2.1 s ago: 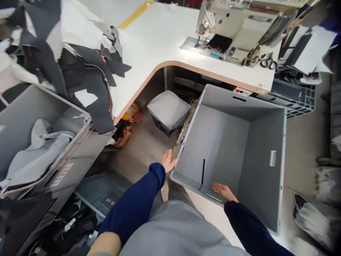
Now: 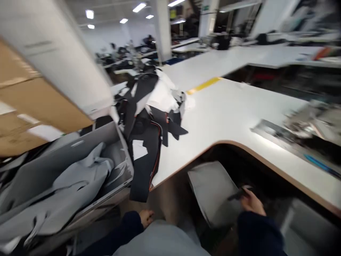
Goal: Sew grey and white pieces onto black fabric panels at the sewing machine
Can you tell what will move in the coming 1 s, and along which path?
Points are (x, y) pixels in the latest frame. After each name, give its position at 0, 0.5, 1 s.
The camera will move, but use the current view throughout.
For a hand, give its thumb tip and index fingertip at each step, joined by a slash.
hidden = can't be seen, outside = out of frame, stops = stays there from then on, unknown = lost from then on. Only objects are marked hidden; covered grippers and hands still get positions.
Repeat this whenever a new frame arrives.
black fabric panel with orange trim: (145, 156) (145, 156) (159, 151)
left hand: (152, 223)/(155, 219) (163, 174)/(159, 164) unknown

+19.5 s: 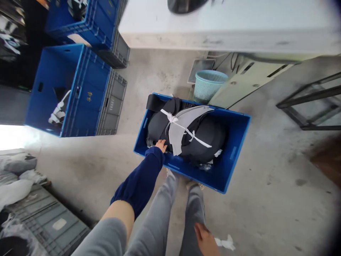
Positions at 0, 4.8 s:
right hand: (197, 227)/(192, 227) (206, 163)/(196, 158)

